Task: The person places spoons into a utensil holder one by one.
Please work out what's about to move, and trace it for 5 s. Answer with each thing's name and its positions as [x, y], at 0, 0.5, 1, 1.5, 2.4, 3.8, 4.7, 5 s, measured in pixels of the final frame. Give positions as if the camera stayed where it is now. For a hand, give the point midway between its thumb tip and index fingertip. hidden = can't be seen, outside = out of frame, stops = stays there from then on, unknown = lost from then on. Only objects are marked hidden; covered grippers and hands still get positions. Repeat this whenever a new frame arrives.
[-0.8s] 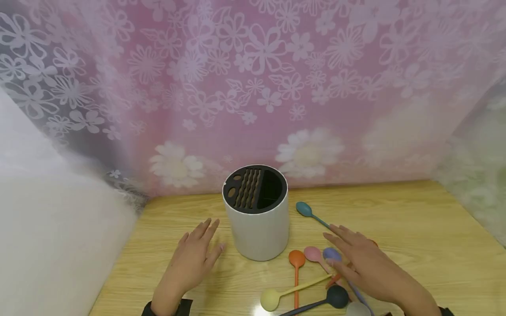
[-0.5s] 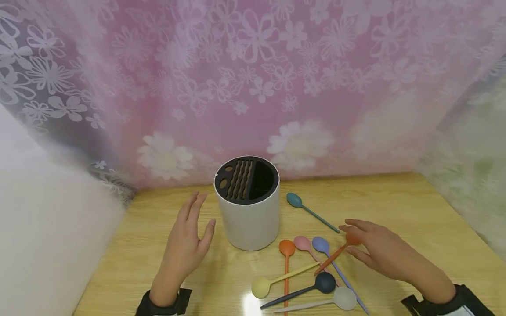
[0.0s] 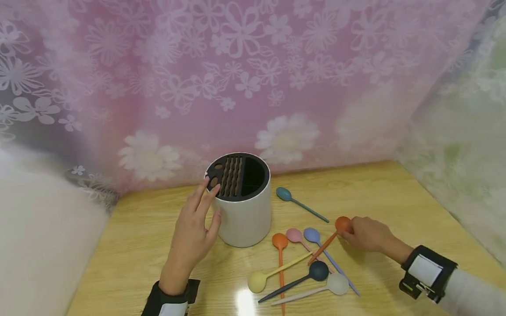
red-orange spoon: [330, 240] [326, 244] [335, 241] [335, 222] [337, 188] [254, 149] [253, 161] [258, 175]
right hand: [349, 237] [341, 236] [343, 232] [338, 217] [324, 188] [255, 145] [261, 160] [274, 167]

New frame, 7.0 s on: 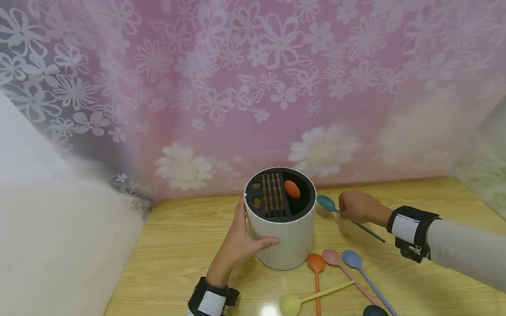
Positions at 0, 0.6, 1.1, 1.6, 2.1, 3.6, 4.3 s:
teal spoon: [349, 218] [365, 215] [339, 177] [303, 151] [290, 163] [283, 174] [283, 174]
right hand: [346, 214] [361, 211] [342, 179] [309, 152] [294, 160] [377, 278] [380, 276]

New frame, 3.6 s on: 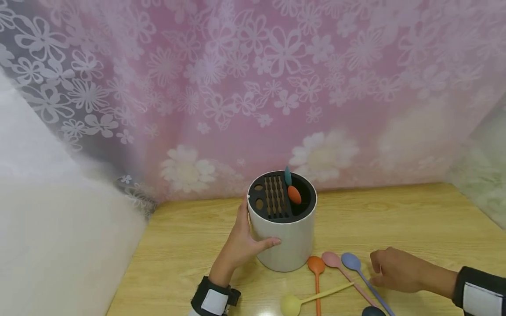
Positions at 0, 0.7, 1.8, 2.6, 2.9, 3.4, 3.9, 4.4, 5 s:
periwinkle blue spoon: [369, 284] [377, 279] [385, 235] [329, 164] [310, 141] [300, 164] [293, 181] [287, 181] [287, 181]
right hand: [374, 277] [378, 276] [376, 233] [330, 166] [311, 145] [301, 164] [307, 178] [343, 235] [353, 276]

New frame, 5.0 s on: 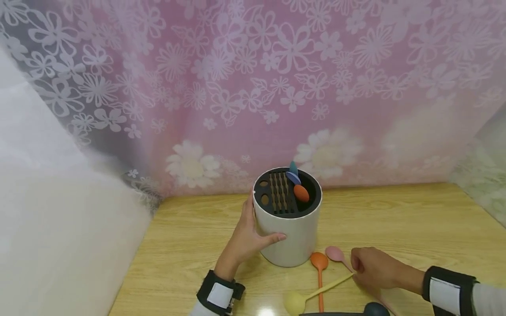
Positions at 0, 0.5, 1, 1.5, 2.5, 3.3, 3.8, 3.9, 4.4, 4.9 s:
pink spoon: [353, 273] [363, 273] [379, 258] [378, 208] [312, 148] [308, 181] stops
yellow spoon: [318, 292] [318, 292] [318, 292] [318, 292] [318, 292] [318, 292] [318, 292] [318, 292] [318, 292] [306, 298]
right hand: [357, 274] [355, 265] [370, 251] [363, 205] [312, 147] [321, 178] [335, 201] [335, 215] [319, 277] [313, 296]

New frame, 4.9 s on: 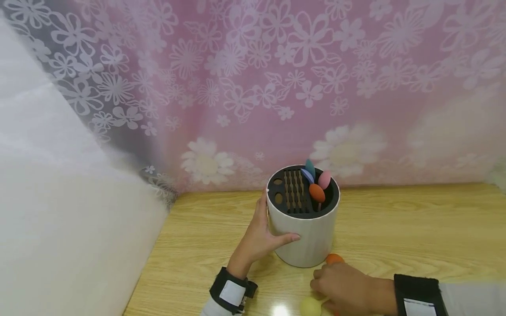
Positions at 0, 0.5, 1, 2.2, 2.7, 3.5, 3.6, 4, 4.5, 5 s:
yellow spoon: [321, 303] [317, 304] [327, 284] [344, 176] [325, 182] [315, 207] stops
orange spoon: [334, 259] [334, 259] [334, 259] [334, 259] [334, 259] [334, 259] [334, 259] [334, 259] [337, 287] [353, 279]
right hand: [328, 300] [324, 303] [342, 284] [347, 173] [329, 182] [348, 206] [349, 223] [359, 290] [345, 288] [356, 276]

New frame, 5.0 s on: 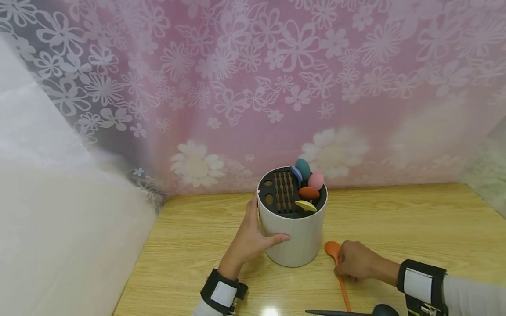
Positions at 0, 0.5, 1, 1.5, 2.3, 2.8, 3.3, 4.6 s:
orange spoon: [340, 276] [345, 266] [350, 231] [364, 211] [351, 176] [325, 166] [319, 179] [310, 201]
right hand: [342, 273] [344, 260] [347, 225] [358, 208] [347, 174] [325, 163] [317, 182] [369, 315]

